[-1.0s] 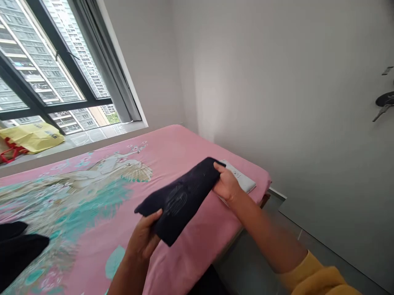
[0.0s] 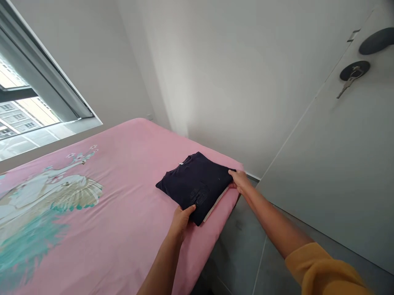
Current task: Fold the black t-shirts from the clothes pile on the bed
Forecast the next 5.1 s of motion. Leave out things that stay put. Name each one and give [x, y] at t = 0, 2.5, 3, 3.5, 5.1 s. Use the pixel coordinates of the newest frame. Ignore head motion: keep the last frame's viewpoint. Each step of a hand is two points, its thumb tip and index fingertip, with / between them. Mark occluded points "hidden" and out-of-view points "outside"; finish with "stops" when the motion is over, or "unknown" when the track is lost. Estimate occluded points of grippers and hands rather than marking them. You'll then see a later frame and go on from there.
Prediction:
folded dark navy t-shirt: [197, 185] hidden [198, 194] stops

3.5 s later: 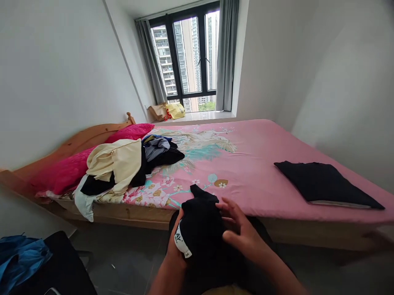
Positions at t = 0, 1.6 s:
black t-shirt with red heart print: [202, 223] [260, 214]
left hand: [187, 209]/[207, 210] [243, 214]/[247, 208]
right hand: [223, 229]/[221, 200] [283, 169]/[279, 164]

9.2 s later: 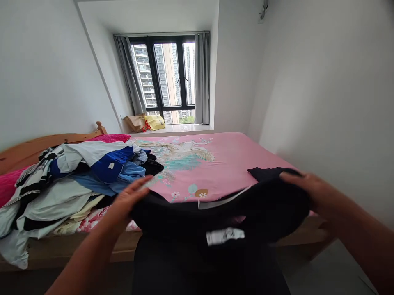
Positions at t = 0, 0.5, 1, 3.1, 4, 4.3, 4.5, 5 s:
black t-shirt with red heart print: [219, 225] [201, 223] [190, 189] [212, 185] [210, 195] [196, 195] [193, 198] [193, 198]
right hand: [280, 175]/[280, 173] [303, 167]/[295, 167] [264, 168]/[263, 165] [236, 136]/[237, 137] [236, 233]/[236, 231] [238, 231]/[238, 230] [236, 232]/[236, 231] [220, 219]/[221, 228]

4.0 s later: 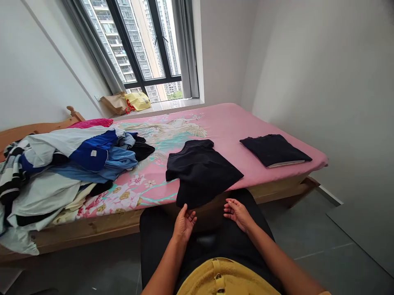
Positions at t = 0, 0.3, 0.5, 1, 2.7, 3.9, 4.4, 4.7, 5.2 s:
black t-shirt with red heart print: [202, 172] [187, 174] [185, 177] [185, 177] [179, 180] [166, 222] [164, 228] [163, 231] [160, 230]
left hand: [188, 205]/[189, 207] [135, 199]/[136, 196] [140, 209]/[140, 206] [204, 205]/[203, 204] [188, 203]/[188, 201] unknown
right hand: [228, 202]/[227, 200] [229, 200]/[229, 199] [228, 201]/[228, 200] [212, 192]/[214, 200] [195, 206]/[194, 216] [202, 202]/[199, 198] [203, 206]/[198, 196] [199, 214]/[192, 204] [197, 219]/[189, 213]

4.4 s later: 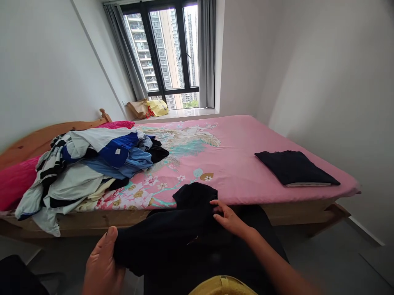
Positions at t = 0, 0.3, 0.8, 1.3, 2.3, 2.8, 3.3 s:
black t-shirt with red heart print: [175, 229] [174, 232] [172, 231] [190, 222] [232, 212] [224, 171] [219, 140]
left hand: [120, 225]/[122, 228] [119, 226]/[120, 228] [121, 225]/[122, 228] [133, 210]/[130, 198] [150, 174]/[145, 172] unknown
right hand: [215, 215]/[210, 203] [211, 222]/[204, 210] [208, 226]/[200, 219] [249, 189]/[242, 181] [286, 171]/[295, 171] unknown

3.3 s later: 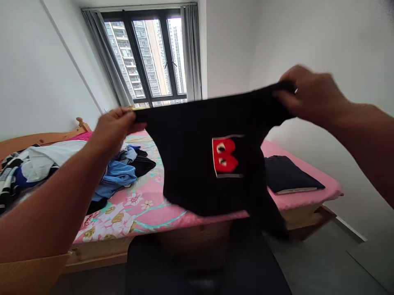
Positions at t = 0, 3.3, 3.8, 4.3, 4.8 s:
black t-shirt with red heart print: [206, 156] [185, 189] [188, 186] [188, 185] [185, 187]
right hand: [280, 95]/[285, 85] [235, 215]/[235, 203] [230, 197]/[227, 197] [225, 200]/[226, 193] [223, 201]/[225, 195]

